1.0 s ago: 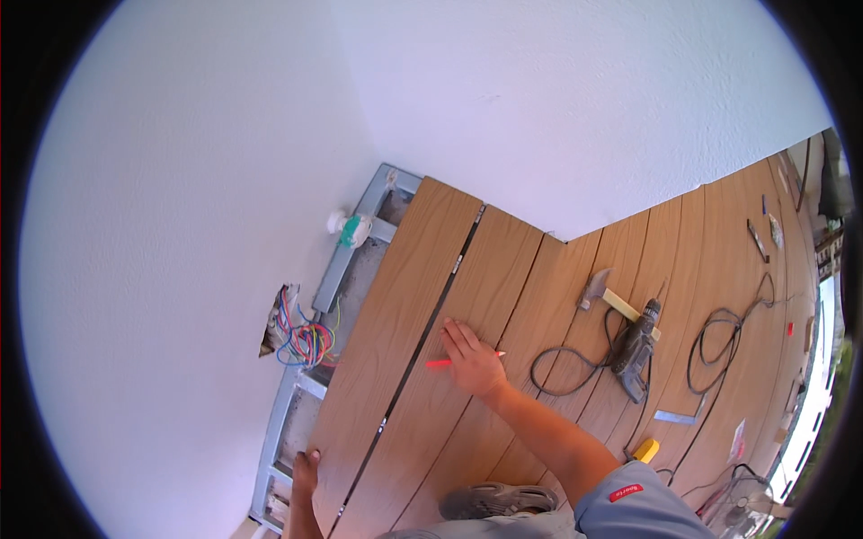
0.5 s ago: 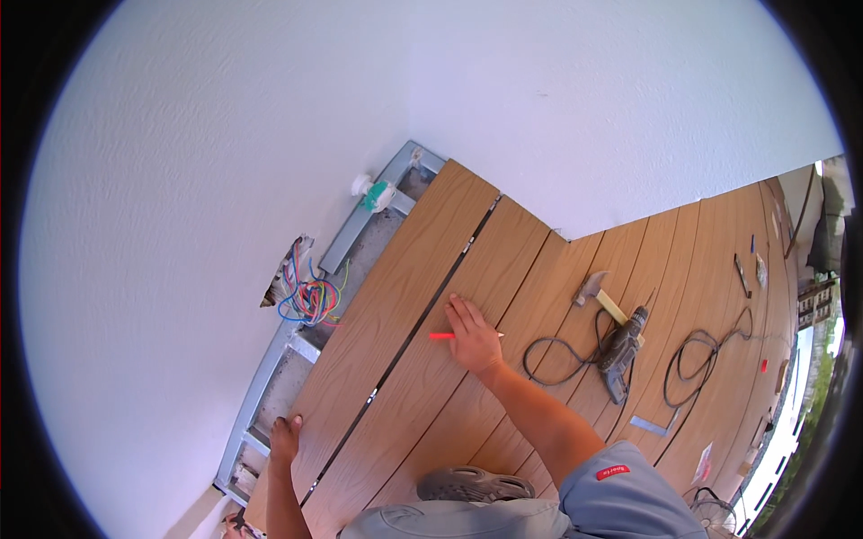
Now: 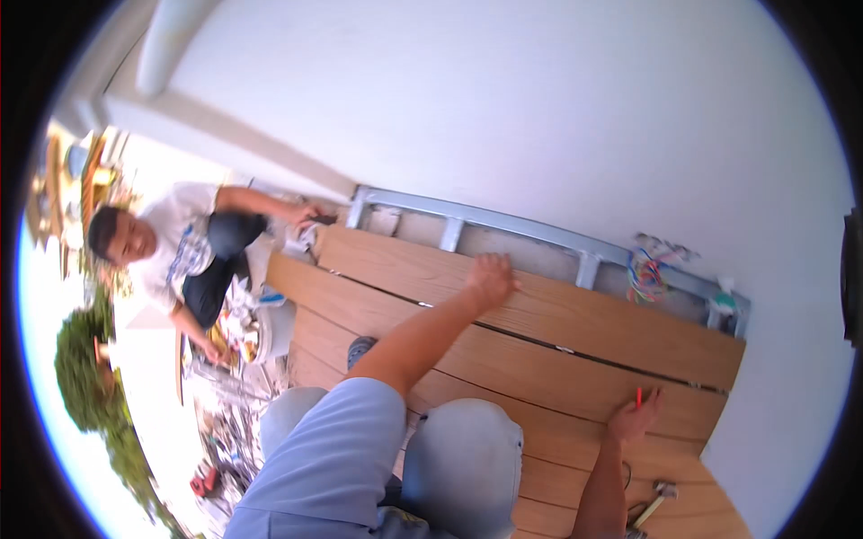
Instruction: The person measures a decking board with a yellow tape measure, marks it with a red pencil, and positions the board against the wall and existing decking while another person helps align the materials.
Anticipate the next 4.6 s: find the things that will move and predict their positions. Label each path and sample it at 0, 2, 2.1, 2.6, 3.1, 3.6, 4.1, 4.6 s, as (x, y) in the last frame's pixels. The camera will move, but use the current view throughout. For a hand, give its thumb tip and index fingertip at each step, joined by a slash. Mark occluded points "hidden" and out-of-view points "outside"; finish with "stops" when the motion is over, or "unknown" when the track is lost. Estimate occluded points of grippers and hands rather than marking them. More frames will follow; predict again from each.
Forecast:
red pencil: (639, 399) (401, 251) stops
brown wood-grain decking board: (537, 309) (424, 271) (423, 268) (412, 266) (425, 267) stops
left hand: (516, 283)/(502, 268) (366, 290)/(362, 271) (366, 289)/(363, 270) (353, 256)/(350, 245) (356, 253)/(354, 243) (347, 277)/(347, 271) (333, 282)/(333, 272) (337, 294)/(334, 279)
right hand: (640, 403)/(657, 388) (400, 251)/(395, 237) stops

